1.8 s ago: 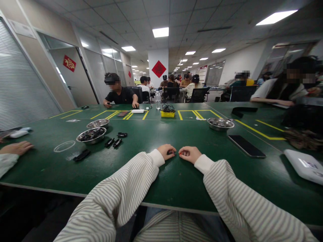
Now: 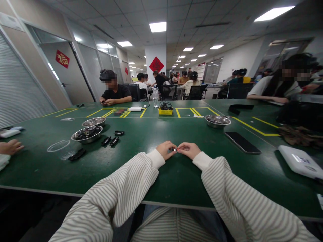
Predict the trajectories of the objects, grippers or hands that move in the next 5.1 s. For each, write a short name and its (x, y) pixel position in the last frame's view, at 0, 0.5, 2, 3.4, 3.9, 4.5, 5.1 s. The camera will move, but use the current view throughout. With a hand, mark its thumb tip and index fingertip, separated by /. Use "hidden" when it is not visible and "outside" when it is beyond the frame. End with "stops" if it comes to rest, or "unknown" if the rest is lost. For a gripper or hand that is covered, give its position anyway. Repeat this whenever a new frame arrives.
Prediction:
small black and silver metal part: (173, 149) (174, 149) (140, 131) (169, 150) (171, 150) (172, 149) hidden
left hand: (176, 152)/(176, 149) (177, 151)/(177, 149) (159, 138)/(160, 136) (172, 154)/(174, 146) (174, 152)/(176, 149) (175, 151)/(177, 148) (175, 152)/(178, 148)

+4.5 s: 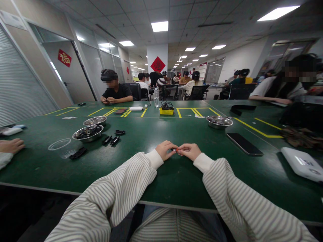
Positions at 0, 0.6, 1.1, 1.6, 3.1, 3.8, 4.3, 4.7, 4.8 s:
small black and silver metal part: (173, 150) hidden hidden hidden (145, 133) (167, 145) (175, 149) stops
small orange plastic piece: (177, 150) (177, 149) hidden hidden (181, 156) (181, 150) stops
left hand: (176, 152)/(178, 149) (176, 152)/(178, 148) (167, 144)/(169, 142) (147, 135)/(148, 132) (176, 151)/(174, 146) (167, 147)/(170, 142) (177, 152)/(179, 147) stops

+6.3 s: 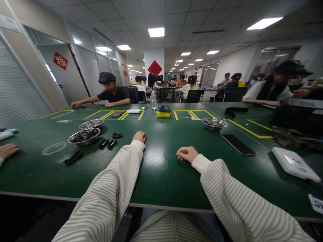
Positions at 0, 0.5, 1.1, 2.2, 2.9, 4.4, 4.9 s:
small black and silver metal part: (152, 141) (143, 138) (143, 138) (143, 138) (145, 139) (170, 152) (169, 152)
small orange plastic piece: hidden hidden hidden (170, 147) hidden (175, 152) (174, 151)
left hand: (146, 137)/(146, 137) (157, 135)/(159, 134) (148, 138)/(146, 132) (169, 152)/(171, 150) (145, 140)/(147, 136) (174, 155)/(173, 152) (174, 154)/(173, 151)

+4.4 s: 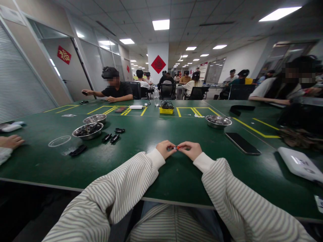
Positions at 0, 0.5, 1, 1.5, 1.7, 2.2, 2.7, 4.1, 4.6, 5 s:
small black and silver metal part: (173, 148) (172, 148) (172, 147) (172, 146) (172, 146) (172, 147) hidden (144, 134) (148, 135) (150, 135)
small orange plastic piece: (178, 148) (176, 148) (176, 147) (177, 145) (176, 146) (177, 147) hidden (175, 151) (178, 155) (178, 155)
left hand: (176, 151)/(175, 148) (176, 151)/(175, 148) (176, 150)/(175, 147) (175, 148)/(175, 146) (176, 148)/(175, 146) (176, 150)/(175, 147) (171, 146)/(173, 143) (175, 152)/(175, 150) (151, 136)/(152, 130) (152, 138)/(151, 135)
right hand: (179, 150)/(177, 147) (180, 149)/(177, 148) (179, 149)/(177, 147) (179, 148)/(177, 146) (178, 147)/(177, 145) (178, 148)/(177, 147) (175, 155)/(171, 143) (180, 146)/(178, 145) (180, 156)/(177, 151) (179, 157)/(176, 153)

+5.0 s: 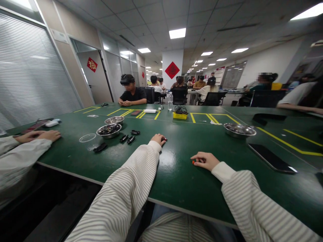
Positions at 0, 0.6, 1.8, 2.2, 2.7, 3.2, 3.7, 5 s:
small black and silver metal part: (165, 139) (183, 154) (189, 155) (188, 155) (189, 156) (187, 151) hidden (164, 141)
small orange plastic piece: (193, 163) (195, 159) (193, 156) (193, 155) (193, 156) hidden hidden (194, 157)
left hand: (165, 142)/(165, 140) (187, 157)/(185, 154) (191, 158)/(191, 155) (191, 157)/(191, 155) (191, 159)/(191, 156) (187, 153)/(189, 152) (162, 138)/(162, 137) (167, 142)/(166, 140)

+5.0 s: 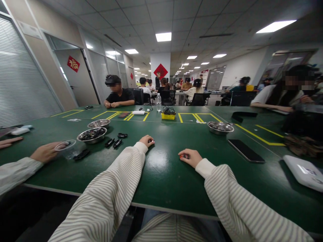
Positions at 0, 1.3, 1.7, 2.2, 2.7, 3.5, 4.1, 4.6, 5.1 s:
small black and silver metal part: (152, 142) (174, 155) (174, 155) hidden hidden (146, 137) (146, 137) (146, 137) (149, 142)
small orange plastic piece: (182, 155) (179, 155) (180, 155) (164, 145) (150, 137) (166, 147) (179, 157) stops
left hand: (155, 143)/(154, 141) (177, 158)/(178, 154) (177, 158)/(178, 155) (166, 147)/(167, 146) (148, 138)/(148, 135) (168, 150)/(169, 149) (179, 161)/(182, 158) (178, 161)/(177, 155) (150, 142)/(151, 139)

